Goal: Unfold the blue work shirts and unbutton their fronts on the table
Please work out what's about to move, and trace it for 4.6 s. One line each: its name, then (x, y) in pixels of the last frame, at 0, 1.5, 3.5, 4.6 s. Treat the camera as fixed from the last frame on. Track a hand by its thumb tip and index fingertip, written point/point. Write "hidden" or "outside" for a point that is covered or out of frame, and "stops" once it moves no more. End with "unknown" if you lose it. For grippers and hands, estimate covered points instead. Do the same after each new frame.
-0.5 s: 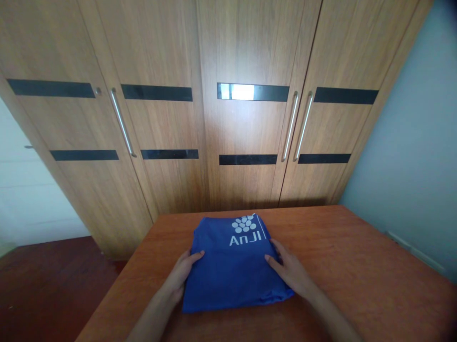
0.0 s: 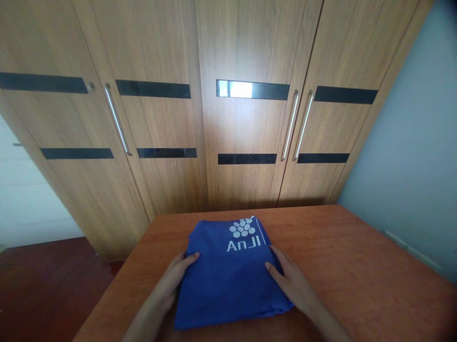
blue work shirt with reflective stripe: (231, 273) (236, 269) (264, 270) (262, 263)
left hand: (202, 254)/(205, 250) (212, 260)/(221, 257) (198, 252)/(195, 250) (197, 243)/(197, 226)
right hand: (269, 263)/(269, 247) (233, 261)/(229, 252) (348, 253)/(337, 254) (339, 242)/(334, 227)

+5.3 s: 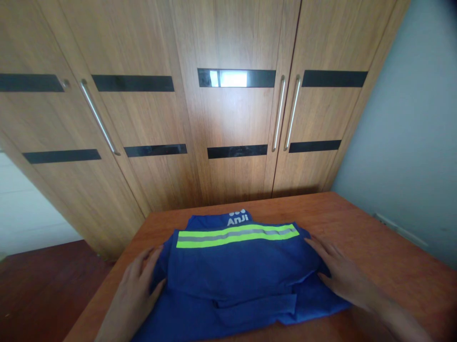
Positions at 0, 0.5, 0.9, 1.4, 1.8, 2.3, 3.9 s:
blue work shirt with reflective stripe: (241, 280) (240, 273) (240, 261) (240, 265) (239, 257) (240, 254) (244, 286)
left hand: (160, 276)/(161, 249) (176, 225)/(180, 221) (196, 210)/(196, 205) (199, 245)/(203, 239) (204, 229)/(208, 229) (156, 213)/(156, 215) outside
right hand: (322, 271)/(306, 241) (295, 218)/(286, 215) (269, 204)/(268, 198) (280, 234)/(274, 230) (277, 222)/(272, 220) (311, 200)/(311, 192) (263, 264)/(260, 253)

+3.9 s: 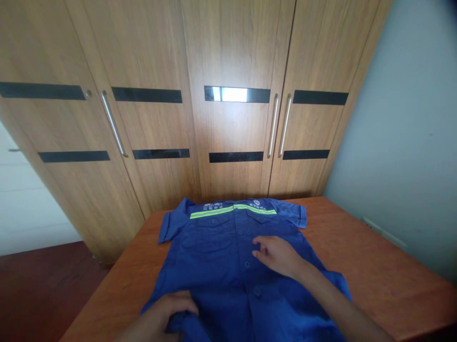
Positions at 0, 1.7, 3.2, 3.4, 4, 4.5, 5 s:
blue work shirt with reflective stripe: (239, 271) (232, 256) stops
left hand: (180, 341)/(199, 327) (213, 325)/(229, 319) (235, 287)/(245, 304) (236, 283)/(239, 301) (233, 287)/(235, 300) (231, 287)/(234, 307) (233, 286)/(236, 310)
right hand: (256, 253)/(254, 246) (242, 319)/(232, 300) (251, 289)/(244, 287) (251, 292)/(244, 291) (243, 285)/(235, 287) (244, 289)/(230, 280) (243, 278)/(234, 283)

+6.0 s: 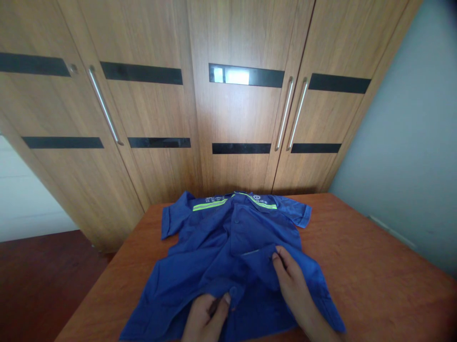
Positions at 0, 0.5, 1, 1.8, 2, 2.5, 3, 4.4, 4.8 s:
left hand: (230, 293)/(236, 307) (192, 277)/(186, 289) (235, 280)/(244, 266) (227, 271)/(239, 262) (227, 271)/(239, 261) (220, 259)/(226, 248) (214, 257)/(222, 260) (233, 250)/(240, 249) (231, 251)/(239, 255)
right hand: (274, 253)/(269, 253) (281, 250)/(275, 236) (252, 267)/(245, 267) (245, 269)/(236, 264) (244, 266)/(236, 262) (261, 253)/(252, 246) (287, 249)/(277, 246) (248, 254)/(241, 249) (249, 255)/(239, 252)

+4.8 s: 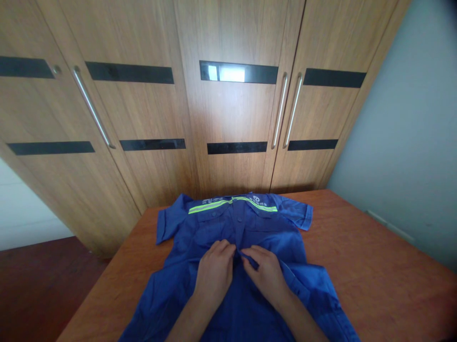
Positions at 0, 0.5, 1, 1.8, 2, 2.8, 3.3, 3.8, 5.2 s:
left hand: (228, 255)/(237, 258) (229, 256)/(239, 258) (233, 258)/(243, 261) (199, 245)/(202, 249) (213, 253)/(216, 260) (221, 251)/(230, 244) (227, 253)/(233, 248) (226, 252)/(236, 245) (218, 253)/(226, 246)
right hand: (247, 258)/(237, 255) (245, 254)/(239, 252) (248, 253)/(240, 248) (277, 233)/(269, 235) (270, 250)/(261, 252) (241, 248)/(236, 249) (243, 250)/(236, 250) (240, 247)/(233, 244) (239, 253)/(232, 246)

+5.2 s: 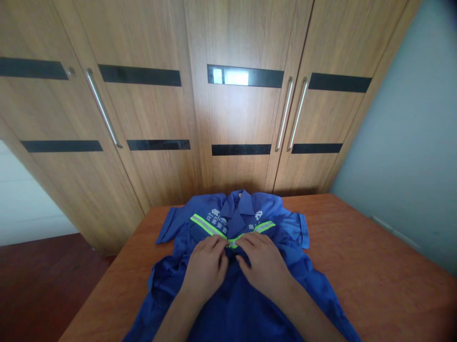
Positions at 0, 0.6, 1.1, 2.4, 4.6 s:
blue work shirt with reflective stripe: (234, 268) (233, 269) (233, 269) (232, 272) (145, 239)
left hand: (221, 253)/(230, 247) (224, 250)/(234, 248) (225, 251)/(235, 255) (136, 230)/(138, 224) (172, 224)/(168, 204)
right hand: (243, 254)/(235, 247) (236, 251)/(229, 248) (234, 253)/(231, 254) (319, 206)/(317, 204) (259, 251)/(252, 237)

